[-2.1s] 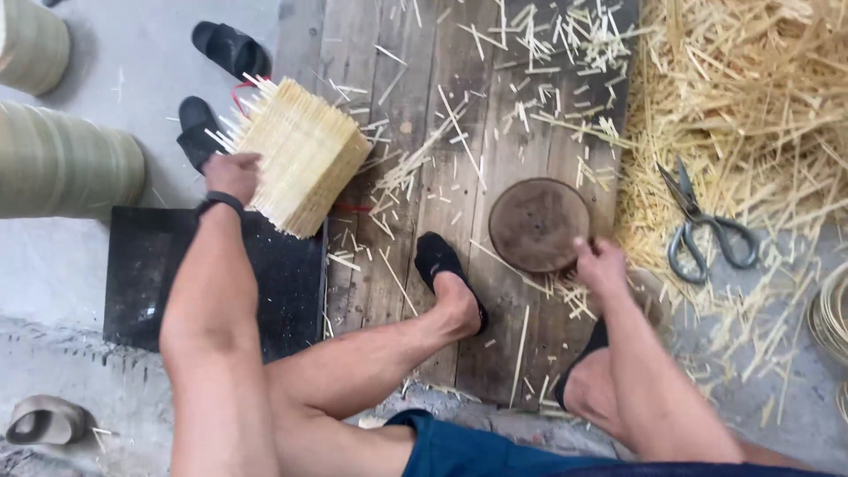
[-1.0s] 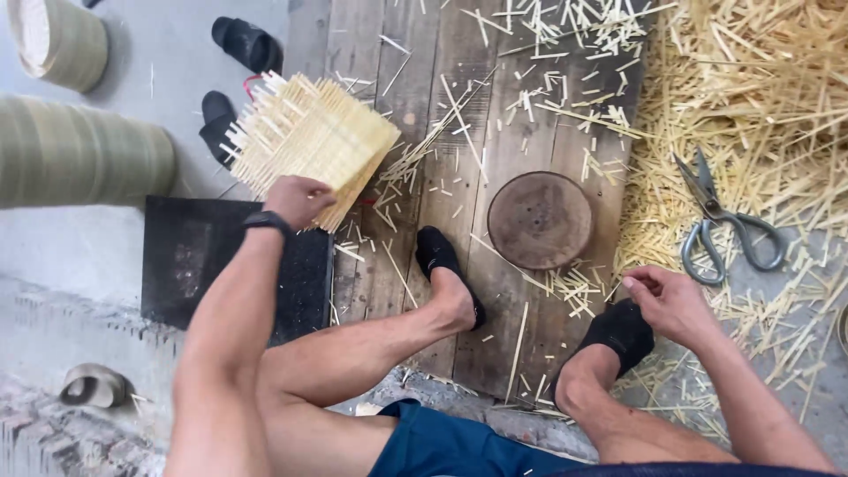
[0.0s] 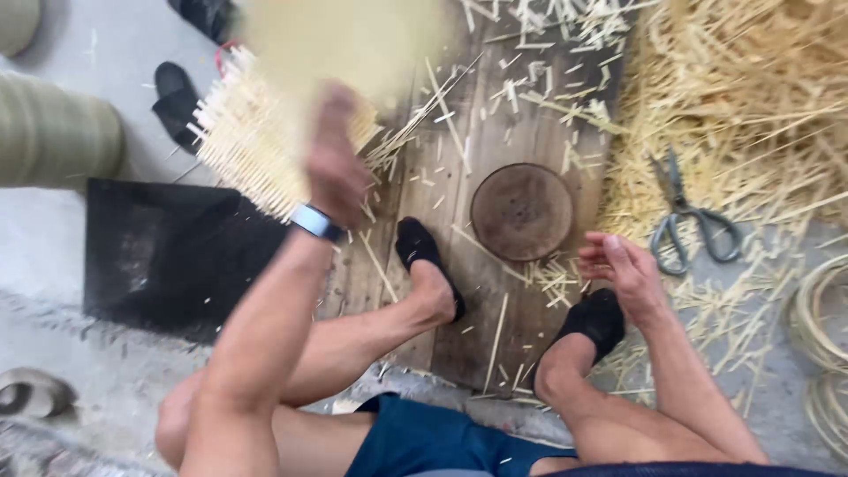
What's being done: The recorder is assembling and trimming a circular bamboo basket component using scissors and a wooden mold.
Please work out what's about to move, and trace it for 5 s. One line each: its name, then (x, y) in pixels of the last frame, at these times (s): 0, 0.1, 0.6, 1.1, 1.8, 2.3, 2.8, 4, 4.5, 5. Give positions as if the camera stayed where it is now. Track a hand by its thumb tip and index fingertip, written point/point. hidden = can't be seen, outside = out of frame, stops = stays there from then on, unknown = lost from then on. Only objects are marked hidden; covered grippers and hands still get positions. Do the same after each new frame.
woven bamboo mat: (342, 46) (528, 201) (513, 221) (515, 225) (515, 225) (515, 225) (515, 225) (515, 225) (515, 225) (523, 214)
thin bamboo ring: hidden hidden hidden outside outside (773, 317) (657, 262) (524, 211) (518, 225) (522, 214)
thin bamboo ring: hidden hidden hidden hidden hidden outside hidden (664, 167) stops
left hand: (350, 153)/(358, 118) (474, 237)/(508, 228) (458, 222)/(454, 216) (435, 195)/(421, 183) (486, 178)/(474, 158) (652, 174)/(648, 172) (584, 93)/(567, 169) (466, 177)/(462, 180) (469, 221)/(448, 216) (471, 205)/(446, 185)
right hand: (615, 243)/(590, 241) (624, 214)/(584, 217) (556, 239)/(560, 233) (775, 340)/(831, 336) outside (767, 228)/(769, 222) (607, 150)/(607, 154) (576, 203)/(586, 193) (564, 219)/(579, 216) (570, 215)/(582, 224)

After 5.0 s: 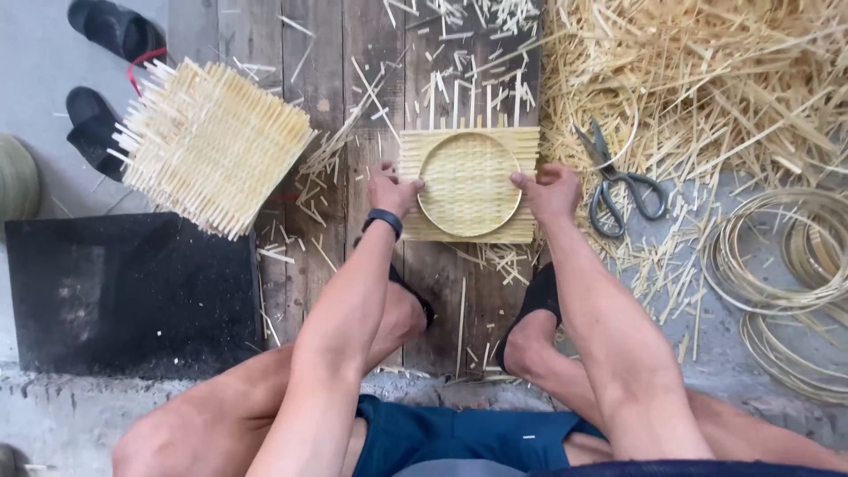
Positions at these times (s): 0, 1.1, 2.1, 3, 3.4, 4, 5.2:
woven bamboo mat: (469, 184) (470, 171) (477, 163) (469, 188) (467, 192) (469, 139) (498, 112)
thin bamboo ring: (469, 184) (470, 179) (476, 168) (470, 191) (467, 194) (470, 151) (487, 155)
left hand: (419, 184)/(391, 167) (422, 180)/(412, 166) (462, 123)/(458, 127) (459, 137)/(459, 139) (450, 138)/(452, 139) (463, 168)/(442, 125) (506, 189)/(486, 122)
right hand: (514, 178)/(527, 186) (520, 165)/(534, 162) (462, 220)/(465, 236) (481, 138)/(483, 139) (501, 131)/(501, 145) (666, 182)/(699, 182) (612, 218)/(628, 204)

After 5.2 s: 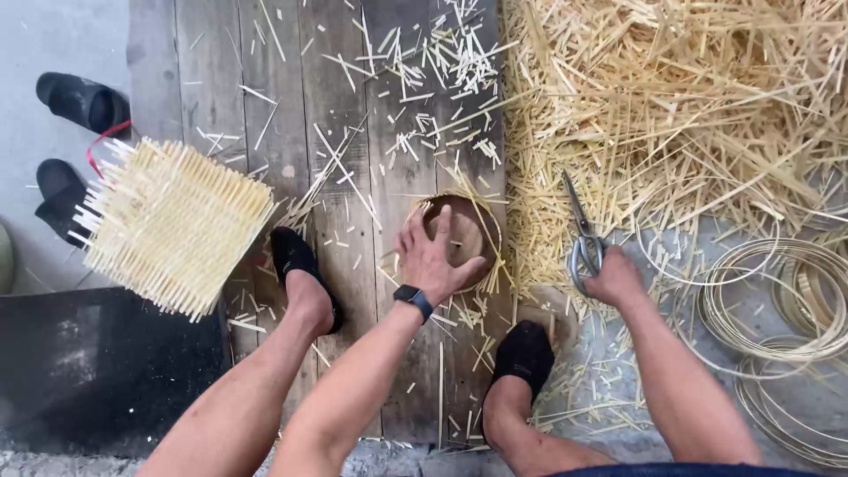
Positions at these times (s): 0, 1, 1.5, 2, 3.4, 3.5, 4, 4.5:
large metal scissors: (584, 236) (527, 243) (528, 234) (528, 226) (533, 236) (536, 229) (522, 232) (523, 233)
left hand: (478, 270)/(451, 209) (476, 275)/(467, 216) (478, 280)/(449, 217) (476, 270)/(451, 214) (443, 280)/(476, 228) (480, 272)/(454, 211) (472, 280)/(472, 217) (454, 292)/(485, 242)
right hand: (592, 282)/(606, 266) (545, 255)/(562, 254) (547, 252)/(560, 241) (541, 244)/(563, 237) (556, 241)/(568, 245) (550, 240)/(569, 239) (533, 251)/(559, 232) (540, 253)/(557, 248)

